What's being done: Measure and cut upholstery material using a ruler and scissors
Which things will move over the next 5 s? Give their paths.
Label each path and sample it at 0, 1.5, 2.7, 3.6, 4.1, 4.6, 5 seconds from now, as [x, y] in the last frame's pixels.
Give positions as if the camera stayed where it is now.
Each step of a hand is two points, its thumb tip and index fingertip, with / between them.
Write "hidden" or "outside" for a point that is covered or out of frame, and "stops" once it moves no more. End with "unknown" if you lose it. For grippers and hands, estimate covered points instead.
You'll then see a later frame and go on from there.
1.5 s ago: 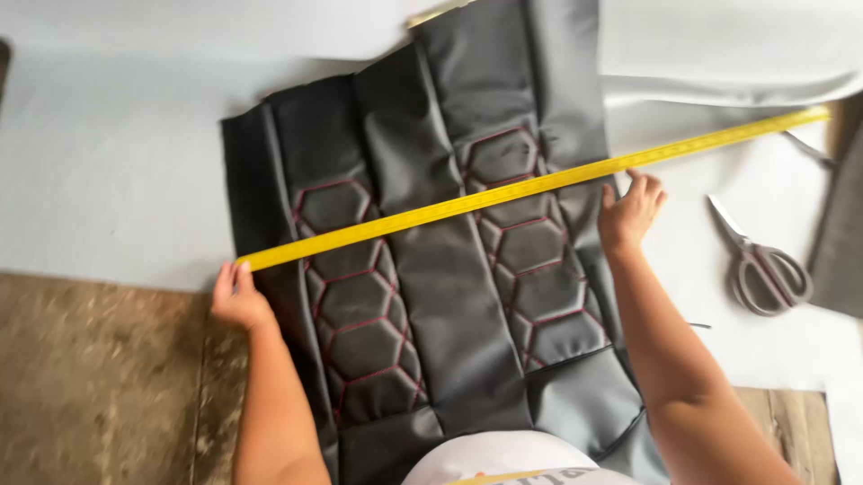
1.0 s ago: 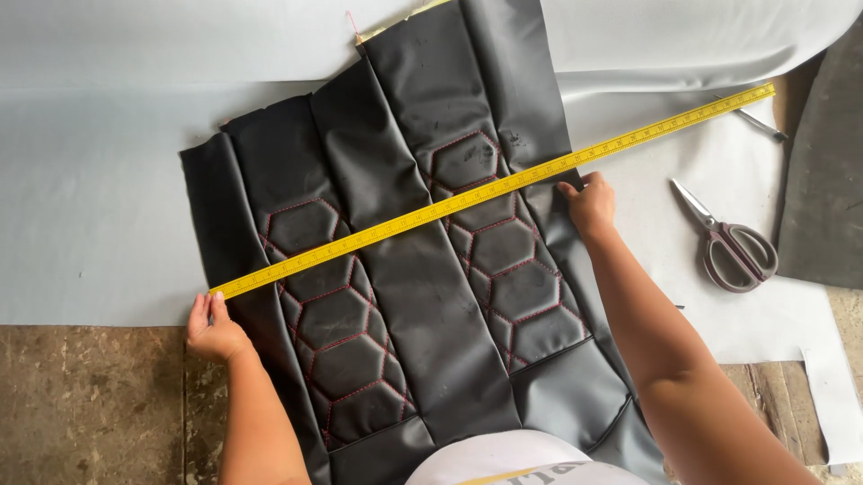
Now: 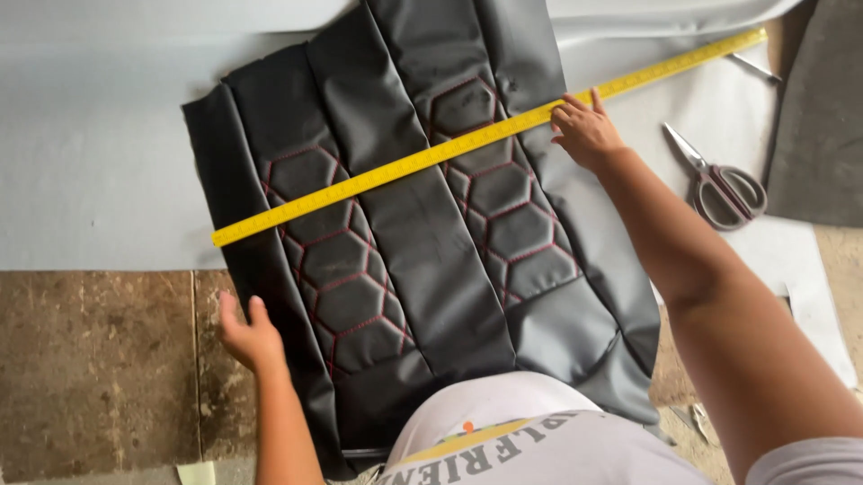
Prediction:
yellow ruler: [488, 135] outside stops
scissors with maroon handles: [712, 178] [712, 178] [542, 443] outside outside outside outside
black seat cover with red hexagon stitching: [411, 216] [410, 244] [439, 251] [451, 303] [449, 303] [447, 296] [442, 308]
left hand: [255, 298]/[224, 293] [655, 368]/[642, 356] [330, 463]/[328, 465] outside [313, 483]/[317, 477] [311, 468]/[315, 464] [303, 479]/[309, 478]
right hand: [551, 142]/[555, 126] [740, 207]/[757, 187] [523, 443]/[528, 432] outside outside outside outside

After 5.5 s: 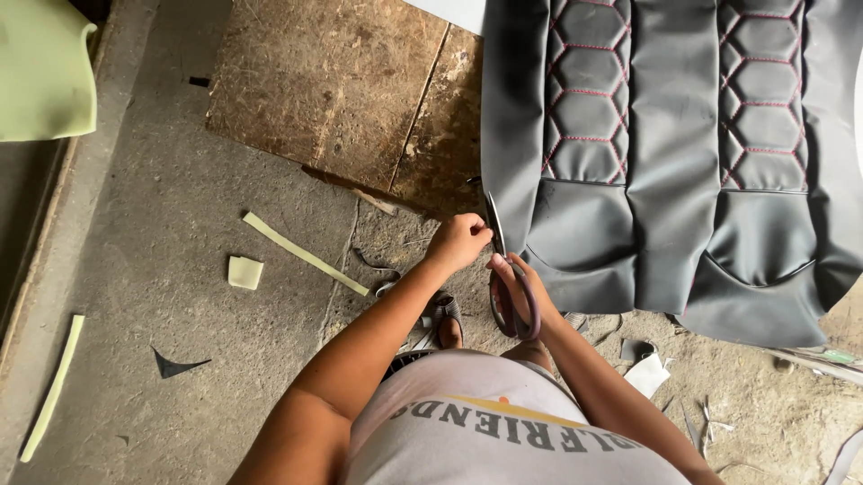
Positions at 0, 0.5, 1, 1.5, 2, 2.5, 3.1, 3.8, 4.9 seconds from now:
scissors with maroon handles: [504, 267] [501, 247] [496, 215] [493, 174] [495, 148] [494, 140] [812, 299] [838, 202] [799, 139]
black seat cover with red hexagon stitching: [672, 135] [671, 124] [669, 118] [671, 110] [669, 105] [697, 118] [697, 118] [706, 92] [664, 83]
thin black vinyl strip: hidden hidden [478, 225] [477, 235] [470, 238] [463, 261] hidden hidden hidden
left hand: [491, 235]/[487, 236] [480, 239]/[484, 242] [476, 237]/[477, 239] [473, 249]/[473, 247] [465, 255]/[464, 256] [465, 279]/[457, 283] [487, 155]/[467, 138] [516, 108]/[486, 102] [517, 76]/[516, 70]
right hand: [493, 256]/[487, 272] [482, 224]/[481, 249] [483, 187]/[484, 216] [480, 148]/[477, 182] [481, 118]/[479, 154] [474, 106]/[486, 127] [795, 283]/[804, 285] [818, 199]/[831, 201] [796, 134]/[806, 135]

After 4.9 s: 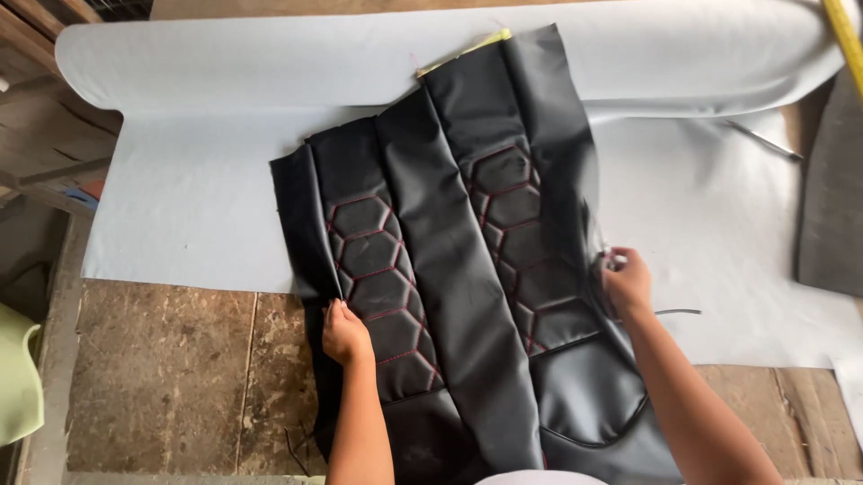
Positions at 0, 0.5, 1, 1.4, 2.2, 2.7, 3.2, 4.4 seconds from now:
scissors with maroon handles: [603, 263] [626, 263] [652, 264] [623, 329] outside outside outside outside
black seat cover with red hexagon stitching: [452, 276] [476, 198] [447, 203] [456, 211] [476, 283] [467, 307] [472, 309] [473, 318]
left hand: [340, 302]/[338, 298] [256, 144]/[241, 135] [379, 279]/[347, 257] [463, 352]/[453, 318] [419, 455]/[416, 458] [523, 447]/[502, 439] [538, 469]/[534, 479] outside
right hand: [594, 263]/[610, 253] [784, 115]/[775, 136] [633, 263]/[656, 251] [601, 324]/[626, 321] outside outside outside outside

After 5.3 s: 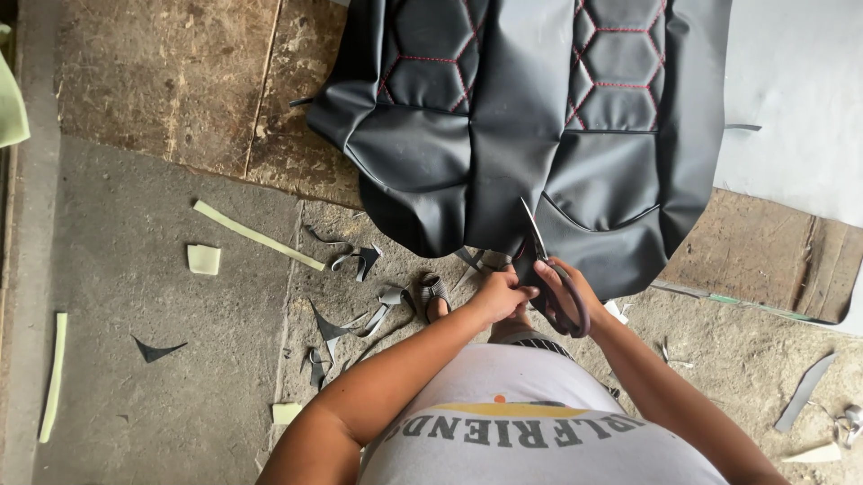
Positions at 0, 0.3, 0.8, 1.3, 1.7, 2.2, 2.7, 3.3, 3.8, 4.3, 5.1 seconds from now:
scissors with maroon handles: [550, 269] [549, 269] [543, 252] [539, 228] [537, 227] [551, 220] [557, 202] [560, 186] [547, 156] [523, 159] [504, 168]
black seat cover with red hexagon stitching: [523, 94] [526, 90] [529, 89] [527, 89] [534, 88] [534, 83] [526, 88] [522, 91] [522, 92] [507, 79] [496, 83]
curved black vinyl offcut: hidden hidden [524, 271] [518, 266] [511, 269] [503, 261] [481, 239] stops
left hand: [535, 291]/[527, 298] [536, 290]/[529, 295] [536, 297]/[528, 298] [529, 297]/[518, 302] [528, 298]/[518, 305] [522, 301]/[512, 305] [399, 233]/[394, 234] [469, 229]/[471, 231] [463, 239]/[451, 236] [464, 239]/[461, 235] [464, 231]/[470, 239]
right hand: [537, 264]/[537, 281] [535, 264]/[538, 283] [533, 245]/[526, 261] [538, 218]/[505, 237] [534, 214]/[515, 245] [541, 211]/[537, 233] [541, 206]/[559, 219] [541, 206]/[557, 205] [548, 181]/[554, 176] [527, 176]/[530, 181] [513, 194]/[499, 185]

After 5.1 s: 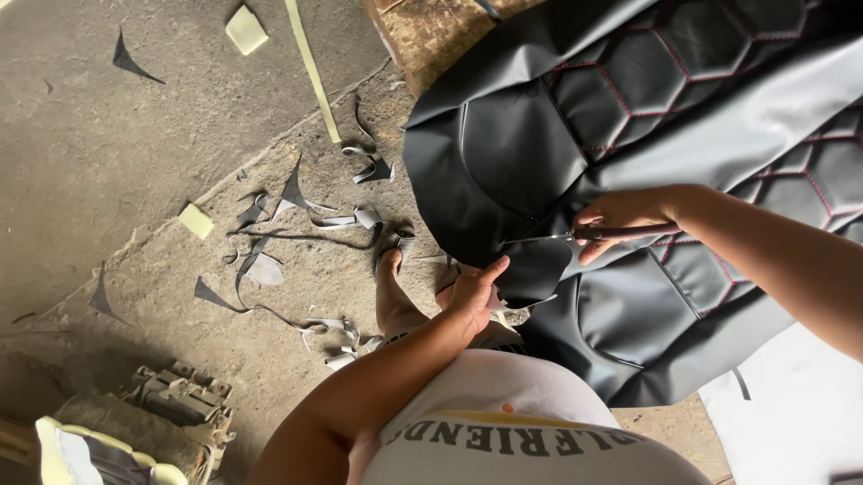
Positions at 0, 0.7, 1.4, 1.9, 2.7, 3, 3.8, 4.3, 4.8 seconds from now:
scissors with maroon handles: [593, 236] [568, 240] [528, 258] [509, 269] [490, 278] [474, 281] [430, 281] [418, 279] [433, 288]
black seat cover with red hexagon stitching: [667, 168] [666, 162] [665, 172] [656, 171] [647, 182] [643, 188] [635, 189] [637, 188] [650, 202]
curved black vinyl offcut: [530, 273] [522, 277] [511, 299] [490, 300] [437, 272] [431, 265] [403, 265] [393, 267] [399, 293]
left hand: [512, 249]/[506, 258] [509, 253]/[504, 264] [512, 269]/[507, 275] [490, 285]/[485, 280] [438, 260]/[439, 259] [436, 266]/[436, 265] [409, 288]/[406, 282] [398, 290]/[395, 282] [401, 312]/[400, 304]
right hand: [581, 263]/[572, 242] [551, 265]/[573, 251] [508, 283]/[530, 270] [493, 281]/[507, 275] [465, 285]/[480, 283] [451, 286]/[468, 285] [402, 278]/[419, 284] [387, 267]/[404, 277] [407, 276]/[419, 273]

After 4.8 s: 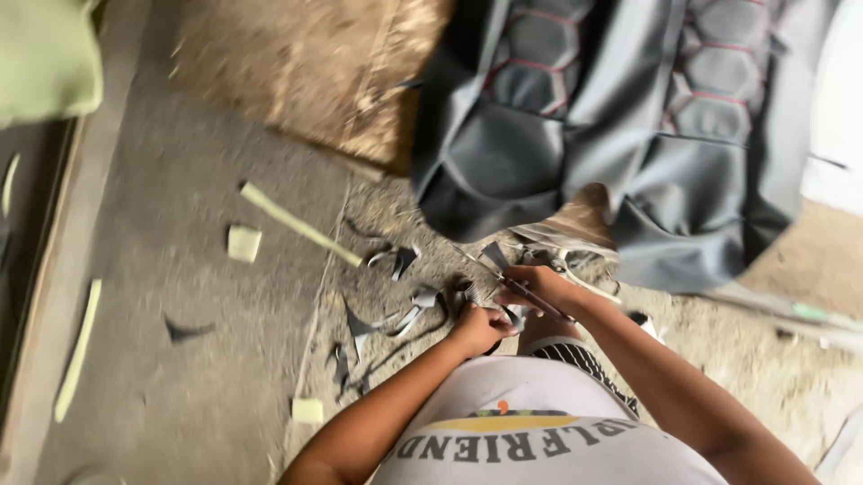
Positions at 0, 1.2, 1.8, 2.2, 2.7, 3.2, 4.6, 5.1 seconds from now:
scissors with maroon handles: [526, 292] [557, 309] [583, 263] [587, 265] [585, 264] [583, 263] [618, 304] [636, 313]
black seat cover with red hexagon stitching: [620, 101] [677, 3] [681, 33] stops
left hand: [518, 332]/[512, 328] [608, 243]/[651, 255] [613, 246]/[644, 264] [609, 250]/[640, 268] stops
right hand: [500, 299]/[506, 291] [598, 307]/[567, 288] [611, 266]/[590, 245] [618, 266]/[594, 245] [614, 274]/[592, 244] [609, 274]/[589, 244] [643, 299]/[612, 288] [651, 303]/[627, 297]

